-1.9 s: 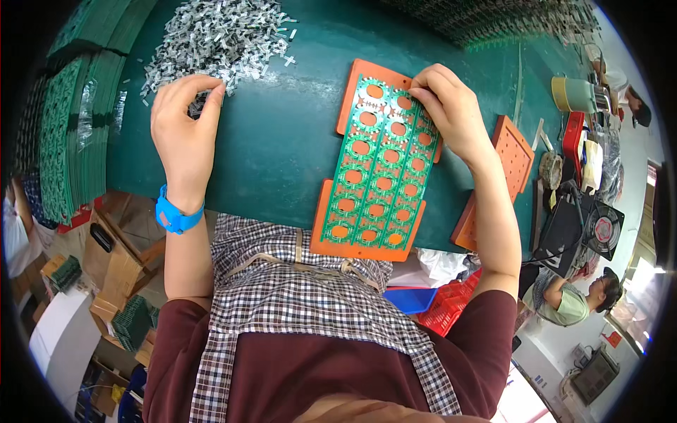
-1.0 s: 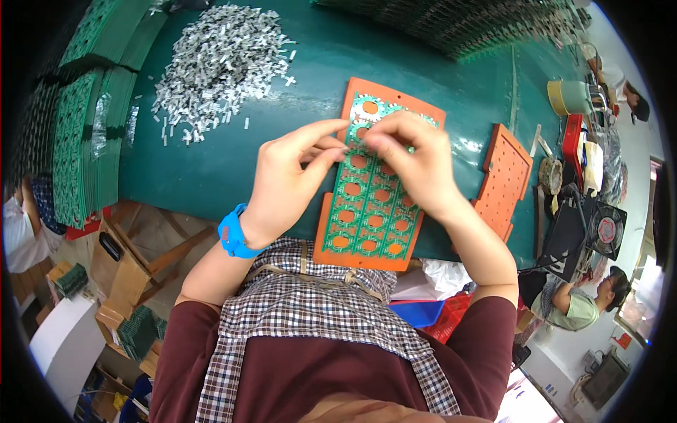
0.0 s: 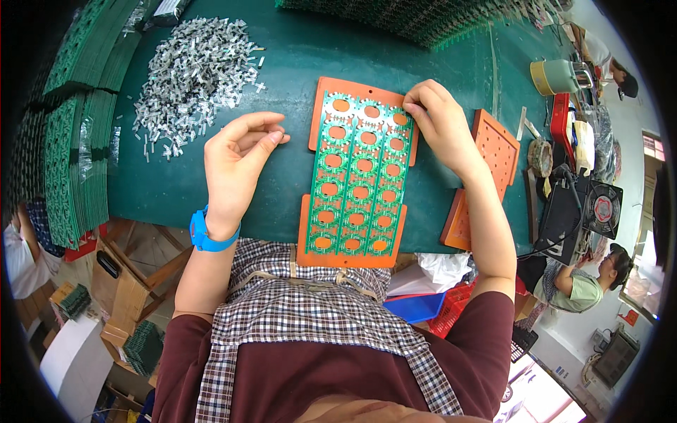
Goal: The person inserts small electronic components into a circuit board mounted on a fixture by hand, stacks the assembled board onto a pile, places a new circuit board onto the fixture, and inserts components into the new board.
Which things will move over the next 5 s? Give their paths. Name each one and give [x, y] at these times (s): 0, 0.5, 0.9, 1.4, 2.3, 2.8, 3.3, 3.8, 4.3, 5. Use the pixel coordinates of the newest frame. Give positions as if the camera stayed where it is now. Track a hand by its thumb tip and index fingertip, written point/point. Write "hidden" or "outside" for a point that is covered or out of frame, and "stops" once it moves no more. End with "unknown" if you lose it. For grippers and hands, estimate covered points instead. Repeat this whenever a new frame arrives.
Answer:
left hand: [276, 135]/[279, 119] [315, 154]/[322, 132] [341, 177]/[349, 148] [303, 159]/[312, 150] [323, 167]/[326, 149] [278, 142]/[262, 128] [214, 127]/[207, 125] [209, 124]/[204, 123] [338, 196]/[342, 179] [198, 121]/[192, 120]
right hand: [409, 106]/[410, 105] [374, 155]/[374, 122] [349, 184]/[351, 166] [410, 129]/[411, 127] [397, 150]/[398, 131] [399, 156]/[403, 152] unknown

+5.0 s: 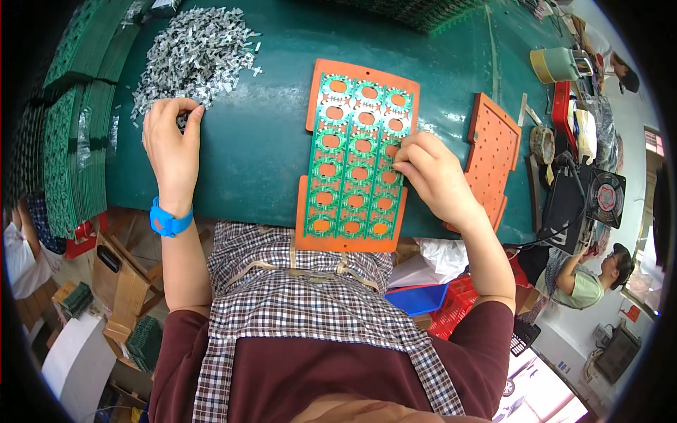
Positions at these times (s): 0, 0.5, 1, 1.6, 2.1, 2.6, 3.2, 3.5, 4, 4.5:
left hand: [197, 108]/[190, 108] [189, 105]/[189, 90] [336, 188]/[343, 160] [339, 202]/[353, 187] [284, 158]/[289, 150] [320, 194]/[330, 188] [365, 238]/[377, 204] [346, 222]/[359, 180] [262, 128]/[266, 107] [264, 127]/[267, 111]
right hand: [398, 166]/[403, 160] [394, 168]/[399, 162] [362, 202]/[363, 174] [402, 193]/[402, 187] [391, 191]/[396, 185] [386, 196]/[392, 185] [374, 240]/[378, 226] [389, 225]/[391, 219] [384, 211]/[389, 207] [387, 214]/[387, 207]

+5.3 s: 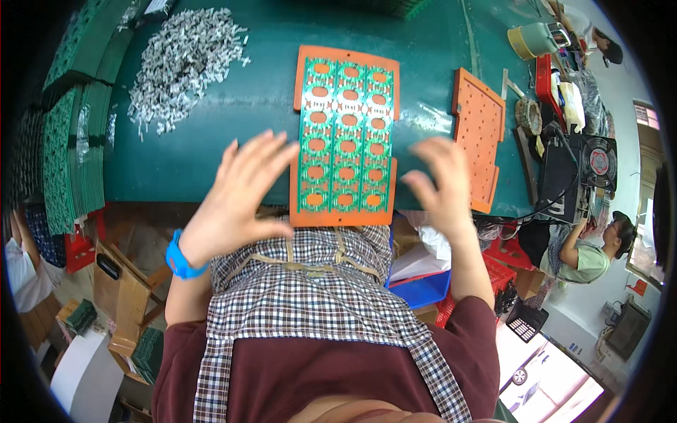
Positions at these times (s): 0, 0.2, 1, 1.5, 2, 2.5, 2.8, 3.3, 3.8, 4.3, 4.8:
orange fixture base: [346, 133] [346, 133] [346, 133] [346, 133] [369, 162] [375, 144] [355, 136] stops
green circuit board: [348, 133] [348, 133] [348, 133] [348, 133] [372, 158] [366, 151] [363, 147] [357, 141] hidden hidden hidden
green circuit board: hidden hidden hidden hidden hidden [383, 138] [360, 136] [358, 139] stops
orange perforated cover plate: [478, 137] [475, 142] [382, 124] [491, 163] stops
left hand: [289, 218]/[295, 145] [288, 232]/[299, 157] [292, 180]/[297, 121] [300, 120]/[303, 65] [385, 78]/[347, 69] [316, 220]/[324, 213] [257, 74]/[253, 58] [288, 85]/[287, 84] [306, 118]/[310, 85] [306, 121]/[315, 111] [307, 119]/[315, 103]
right hand: [408, 176]/[418, 150] [455, 147]/[483, 130] [352, 123]/[385, 84] [477, 154]/[495, 142] [392, 208]/[368, 208] [421, 66]/[405, 65] [356, 52]/[353, 55] [348, 82]/[341, 67] [323, 116]/[319, 106] [367, 69]/[368, 66] [357, 72]/[361, 71]

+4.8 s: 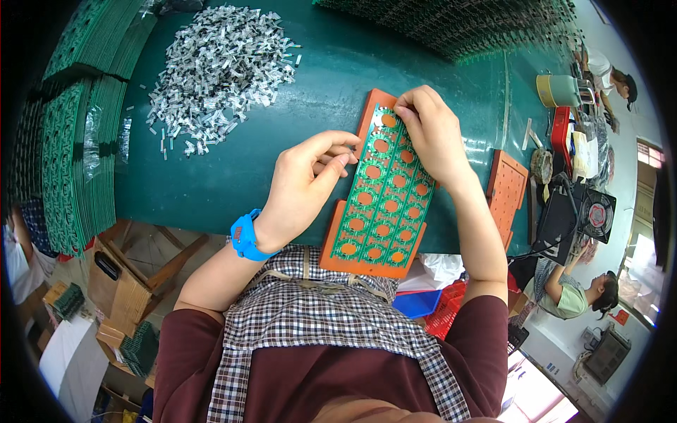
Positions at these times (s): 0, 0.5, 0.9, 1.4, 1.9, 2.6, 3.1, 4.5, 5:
left hand: [347, 157]/[356, 140] [358, 173]/[366, 136] [278, 98]/[270, 90] [272, 88]/[268, 85] [295, 127]/[300, 112] [353, 179]/[358, 157] [246, 113]/[239, 102] [336, 182]/[345, 161] [359, 205]/[370, 164]
right hand: [398, 110]/[401, 109] [371, 177]/[371, 165] [395, 135]/[395, 130] [391, 134]/[393, 129] [389, 132]/[392, 127] [369, 197]/[364, 178] [387, 159]/[390, 154] [386, 157]/[389, 154] [371, 207]/[373, 191]

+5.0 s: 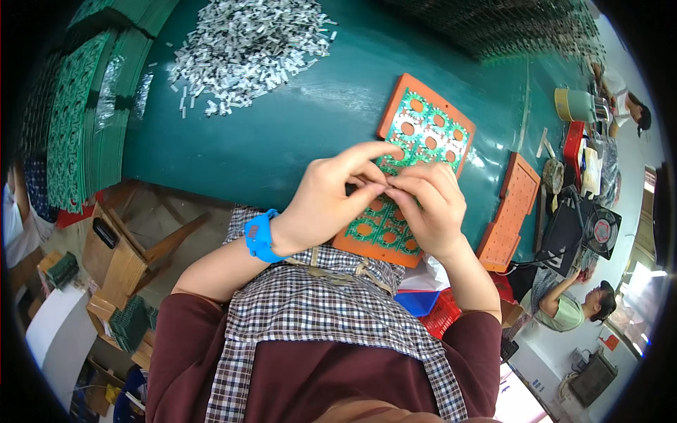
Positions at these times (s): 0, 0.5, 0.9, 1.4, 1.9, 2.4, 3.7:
left hand: [379, 187]/[394, 148] [284, 90]/[278, 76] [303, 105]/[303, 100] [373, 193]/[383, 155] [260, 84]/[253, 79] [287, 105]/[292, 93] [343, 166]/[351, 151]
right hand: [390, 192]/[395, 175] [399, 173]/[403, 168] [395, 170]/[402, 166] [383, 201]/[389, 186] [388, 196]/[394, 191] [387, 195]/[393, 191] [386, 202]/[390, 197]

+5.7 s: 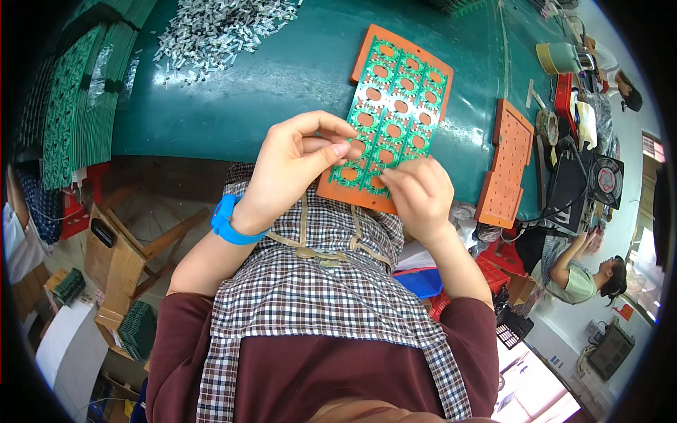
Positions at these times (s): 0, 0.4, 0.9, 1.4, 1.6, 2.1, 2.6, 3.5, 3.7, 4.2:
left hand: [343, 147]/[355, 134] [373, 168]/[373, 150] [236, 72]/[225, 59] [279, 84]/[282, 67] [340, 126]/[349, 91] [366, 155]/[390, 134] [316, 113]/[331, 113] [339, 126]/[346, 120] [357, 136]/[365, 123] [262, 68]/[245, 44]
right hand: [383, 181]/[389, 170] [373, 190]/[374, 183] [399, 151]/[406, 147] [394, 161]/[398, 154] [386, 164]/[394, 143] [409, 136]/[408, 132] [404, 126]/[409, 123] [400, 135]/[406, 133] [395, 140]/[401, 127] [417, 109]/[419, 103]

